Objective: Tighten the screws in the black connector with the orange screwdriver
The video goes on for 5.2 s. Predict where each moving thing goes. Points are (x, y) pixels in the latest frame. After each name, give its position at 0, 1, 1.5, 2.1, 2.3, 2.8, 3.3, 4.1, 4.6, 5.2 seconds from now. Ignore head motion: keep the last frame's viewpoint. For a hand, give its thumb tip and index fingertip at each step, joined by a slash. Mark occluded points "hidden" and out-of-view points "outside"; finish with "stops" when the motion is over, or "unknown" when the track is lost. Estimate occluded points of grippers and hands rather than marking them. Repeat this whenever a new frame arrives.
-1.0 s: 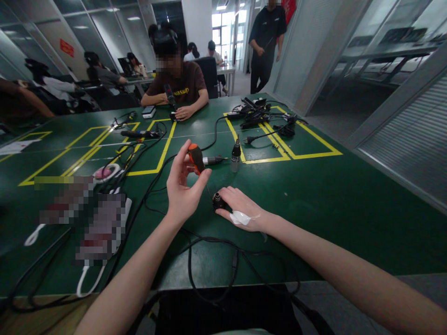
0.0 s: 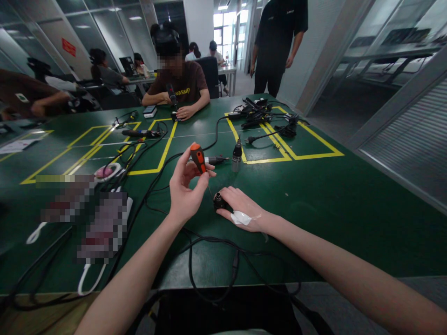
left hand: (210, 173)/(197, 145) (208, 174)/(203, 149) (209, 173)/(211, 161) (210, 172)/(204, 161) (214, 172)/(210, 168) (209, 173)/(204, 155) (207, 172)/(208, 158) (211, 173)/(219, 161) (211, 174)/(216, 170) (212, 177)/(214, 177)

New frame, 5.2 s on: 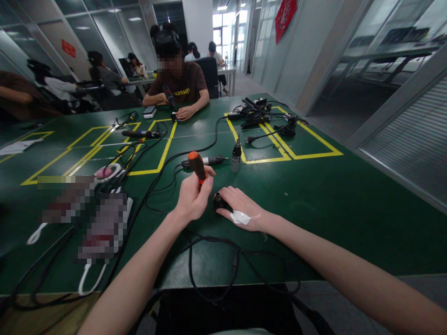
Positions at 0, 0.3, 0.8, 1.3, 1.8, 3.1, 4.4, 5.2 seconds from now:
orange and black screwdriver: (199, 170) (201, 171) (205, 168) (212, 166) (214, 165) (206, 167) stops
left hand: (211, 176)/(214, 177) (213, 176)/(215, 179) (217, 177)/(216, 173) (223, 182)/(215, 170) (222, 183)/(209, 182) (216, 187)/(205, 184) (214, 189)/(215, 187) (214, 192)/(216, 186)

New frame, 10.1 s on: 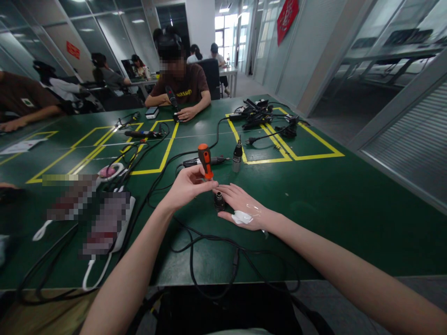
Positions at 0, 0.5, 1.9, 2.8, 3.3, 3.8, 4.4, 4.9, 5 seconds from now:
left hand: (221, 187)/(209, 182) (221, 188)/(208, 184) (221, 189)/(211, 187) (220, 194)/(214, 185) (220, 191)/(212, 186) (219, 191)/(217, 189) (220, 193)/(210, 186) (217, 190)/(213, 187) (218, 191)/(214, 186)

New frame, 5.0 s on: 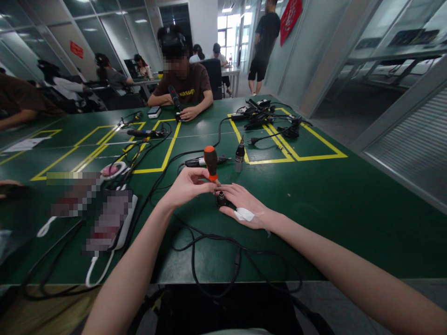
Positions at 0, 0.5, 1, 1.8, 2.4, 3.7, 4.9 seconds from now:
left hand: (221, 190)/(216, 186) (223, 190)/(218, 187) (224, 191)/(219, 182) (221, 189)/(216, 184) (222, 184)/(219, 179) (218, 179)/(212, 173) (219, 171)/(218, 162)

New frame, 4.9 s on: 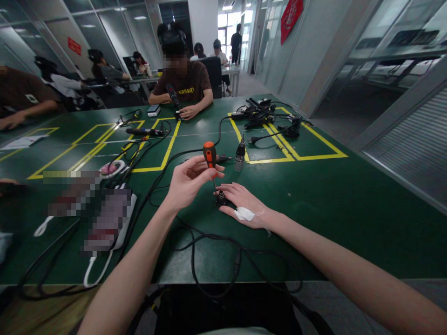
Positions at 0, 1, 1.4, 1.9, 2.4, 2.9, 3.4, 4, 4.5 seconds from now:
left hand: (219, 171)/(218, 161) (218, 173)/(215, 162) (220, 175)/(215, 163) (220, 177)/(215, 162) (222, 176)/(213, 167) (226, 178)/(214, 167) (228, 178)/(219, 167) (225, 176)/(227, 171) (227, 174)/(222, 166)

